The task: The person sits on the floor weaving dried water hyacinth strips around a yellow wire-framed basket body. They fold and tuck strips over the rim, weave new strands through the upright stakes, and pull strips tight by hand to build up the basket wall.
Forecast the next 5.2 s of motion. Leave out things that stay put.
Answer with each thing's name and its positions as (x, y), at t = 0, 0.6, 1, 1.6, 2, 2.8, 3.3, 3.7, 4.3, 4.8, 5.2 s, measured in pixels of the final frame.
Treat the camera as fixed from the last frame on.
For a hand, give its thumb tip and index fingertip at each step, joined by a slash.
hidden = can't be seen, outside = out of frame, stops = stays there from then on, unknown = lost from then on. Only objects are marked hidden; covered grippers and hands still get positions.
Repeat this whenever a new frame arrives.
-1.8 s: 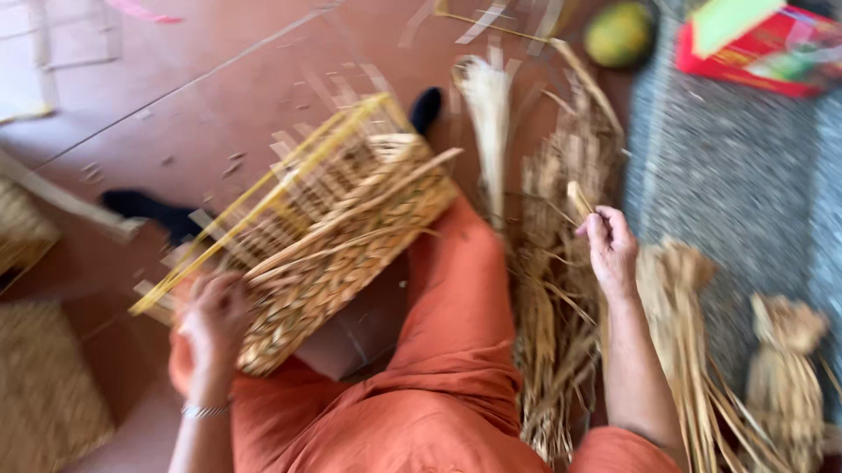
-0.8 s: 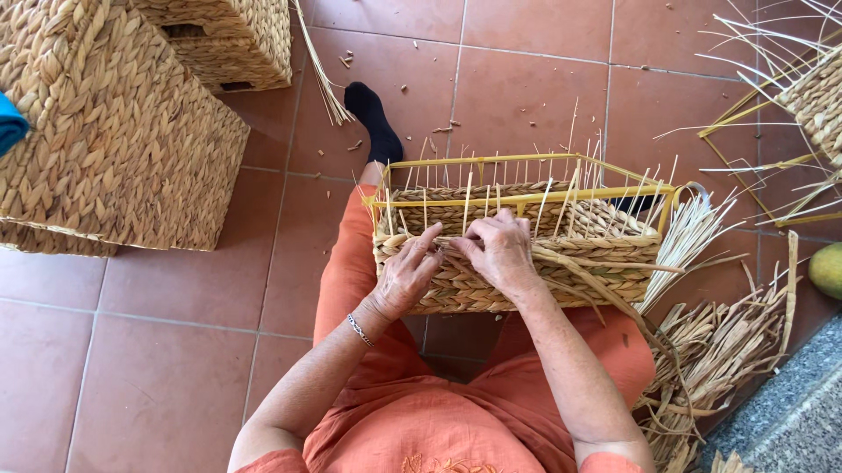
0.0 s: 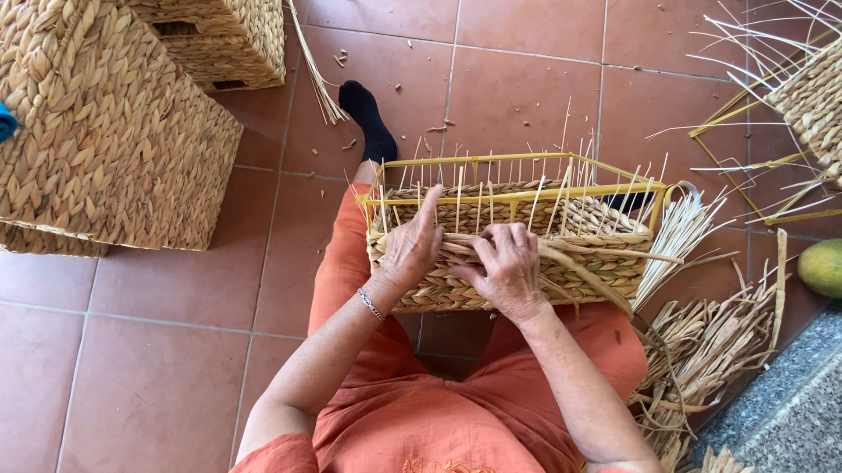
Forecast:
long dried water hyacinth strip: (595, 282) (594, 291) (591, 297) (591, 297) (591, 297) (610, 301) (620, 274) (611, 292) (614, 285) (616, 279) (611, 276)
left hand: (437, 229)/(435, 197) (450, 245)/(451, 234) (442, 225)/(435, 212) (458, 241)/(458, 230) (452, 246)/(449, 241) (456, 234)/(471, 218) (460, 252)/(481, 218) (455, 253)/(478, 219) (479, 261)/(472, 247) (469, 253)/(470, 247) (466, 249)/(460, 243)
right hand: (458, 265)/(474, 243) (474, 233)/(476, 224) (455, 231)/(463, 207) (476, 230)/(479, 217) (468, 237)/(487, 234) (508, 276)/(517, 258) (514, 257)/(523, 244) (517, 263)/(523, 257) (518, 225)/(519, 215) (485, 234)/(496, 240) (475, 232)/(491, 227)

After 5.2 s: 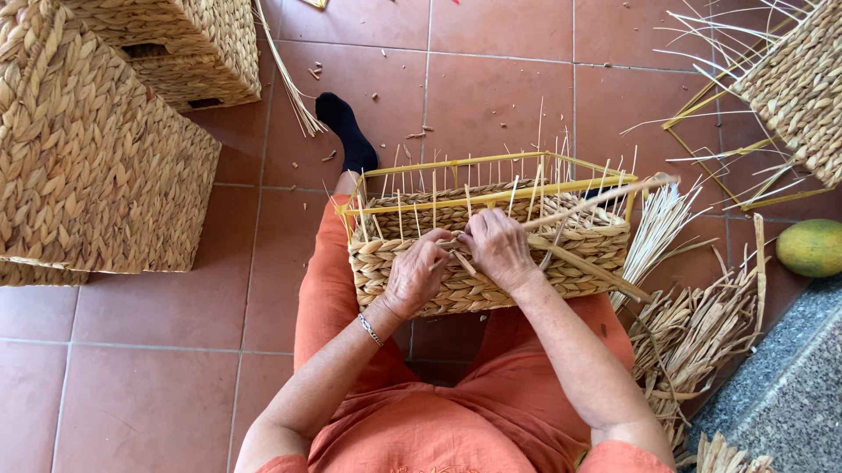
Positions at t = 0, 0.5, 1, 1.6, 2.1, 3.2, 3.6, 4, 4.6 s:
long dried water hyacinth strip: (592, 271) (593, 280) (558, 257) (595, 263) (593, 270) (593, 270) (593, 270) (566, 249) (559, 252)
left hand: (448, 253)/(442, 248) (461, 230)/(454, 222) (463, 228)/(451, 221) (465, 261)/(473, 220) (462, 238)/(466, 217) (468, 247)/(470, 236) (470, 240)/(468, 233) (470, 233)/(470, 207) (359, 243)/(346, 218)
right hand: (457, 236)/(472, 229) (481, 256)/(499, 253) (558, 264)/(581, 257) (499, 257)/(507, 247) (475, 238)/(477, 215) (486, 237)/(496, 227) (483, 242)/(502, 239) (558, 256)/(581, 262) (587, 240)/(602, 251)

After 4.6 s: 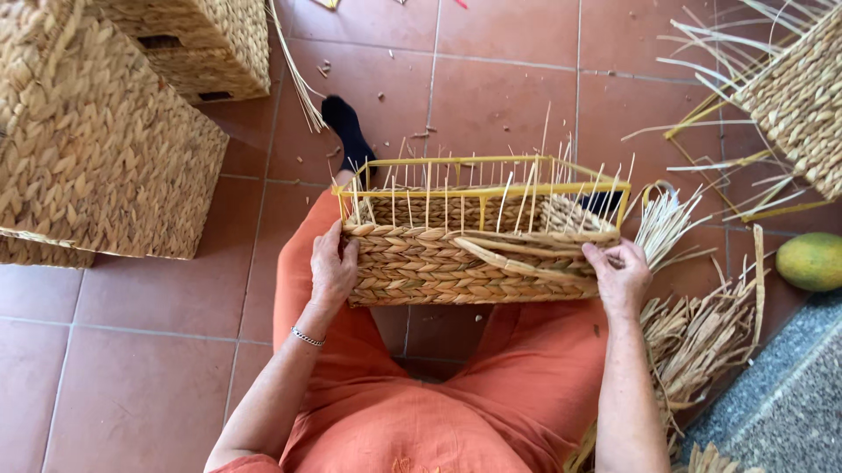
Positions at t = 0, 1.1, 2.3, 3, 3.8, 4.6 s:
woven basket with yellow wire frame: (482, 231) (466, 230) stops
long dried water hyacinth strip: (553, 250) (532, 254) (635, 240) hidden hidden hidden
left hand: (357, 236)/(345, 211) (379, 231)/(395, 212) (451, 236)/(459, 226) (455, 223)/(459, 217) (404, 166)/(407, 182) (461, 204)/(455, 204)
right hand: (583, 241)/(598, 253) (568, 256)/(588, 266) (538, 219)/(544, 217) (465, 207)/(459, 200) (478, 201)/(480, 194) (483, 213)/(489, 210)

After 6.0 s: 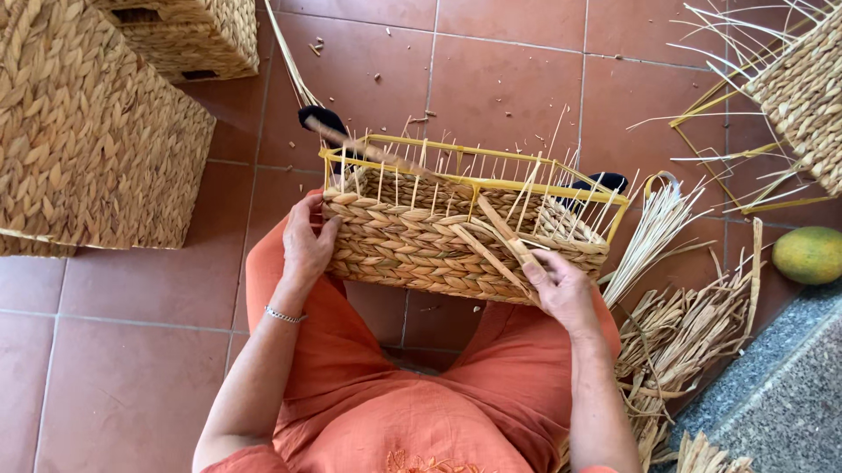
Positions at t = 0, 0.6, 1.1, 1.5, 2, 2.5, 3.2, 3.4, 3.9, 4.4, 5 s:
long dried water hyacinth strip: (507, 230) (549, 263) (593, 272) (601, 293) (602, 300) (597, 271) (599, 272) (610, 273) (591, 266) (592, 267) (592, 273)
left hand: (338, 215)/(321, 194) (336, 213)/(319, 191) (366, 216)/(361, 195) (454, 218)/(477, 204) (483, 220)/(479, 220) (481, 215)/(489, 207) (472, 237)/(483, 218) (477, 215)/(474, 209) (469, 219)/(471, 201) (479, 231)/(489, 214) (466, 221)/(474, 217)
right hand: (544, 260)/(539, 260) (622, 278)/(601, 281) (607, 295)/(603, 290) (526, 250)/(536, 249) (530, 252)/(537, 254) (489, 269)/(509, 249) (514, 233)/(512, 229) (526, 221)/(522, 217) (480, 213)/(484, 201) (497, 225)/(504, 212) (494, 233)/(508, 233)

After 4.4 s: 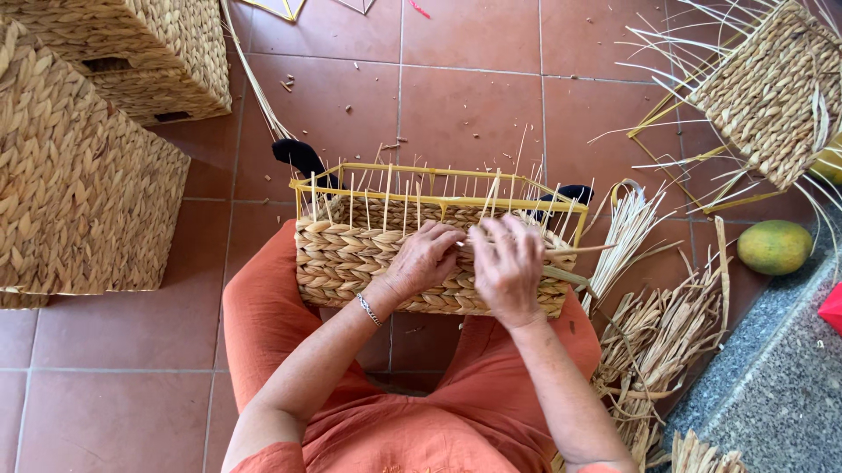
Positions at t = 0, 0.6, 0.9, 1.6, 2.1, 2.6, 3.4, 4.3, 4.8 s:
long dried water hyacinth strip: (563, 275) (566, 281) (566, 297) (591, 283) (554, 220) (547, 203) (572, 250) (579, 273) (577, 266)
left hand: (454, 249)/(461, 232) (441, 240)/(448, 236) (452, 224)/(455, 221) (457, 247)/(471, 232) (466, 229)/(461, 221) (468, 227)/(460, 220) (461, 256)/(465, 248) (471, 246)/(485, 232) (477, 236)/(470, 222)
right hand: (470, 241)/(475, 229) (469, 250)/(482, 248) (481, 257)/(493, 247) (505, 266)/(513, 257) (472, 235)/(480, 226) (481, 243)/(477, 244) (491, 236)/(508, 237) (511, 271)/(513, 258) (497, 237)/(508, 219)

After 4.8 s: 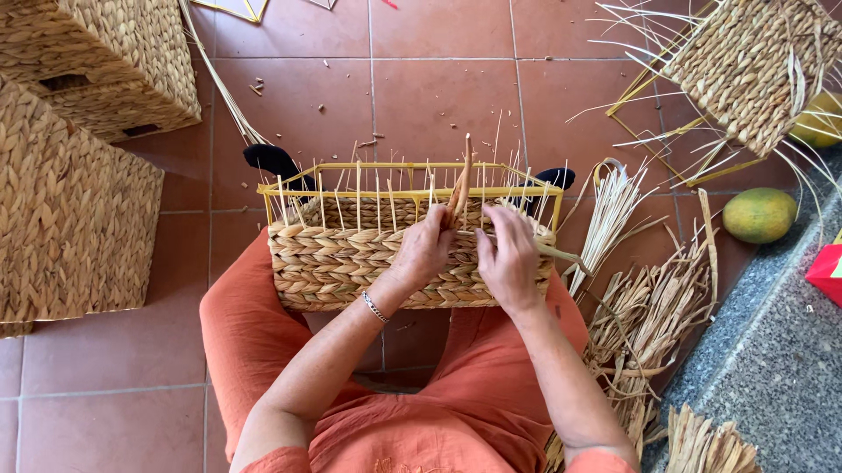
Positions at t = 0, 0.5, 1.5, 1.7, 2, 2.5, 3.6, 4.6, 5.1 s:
woven basket with yellow wire frame: (410, 236) (409, 237) (397, 238) (402, 237) (407, 240) (390, 240) (364, 232) (402, 241) (403, 242)
long dried water hyacinth strip: (558, 254) (558, 254) (572, 279) (505, 258) (505, 262) (482, 295) (468, 281) (547, 295) (537, 307)
pale dried water hyacinth strip: hidden hidden hidden hidden hidden hidden outside (545, 287) (547, 268)
left hand: (455, 228)/(447, 215) (454, 221)/(443, 209) (450, 225)/(445, 209) (414, 227)/(411, 195) (272, 228)/(251, 213) (264, 197)/(257, 183) (253, 195)/(246, 170) (435, 253)/(435, 243) (431, 278)/(434, 271)
right hand: (474, 228)/(484, 209) (450, 236)/(458, 232) (479, 242)/(502, 244) (509, 242)/(549, 227) (524, 245)/(545, 236) (519, 283)/(528, 278) (693, 437)/(701, 443) (475, 256)/(487, 251) (454, 261)/(463, 258)

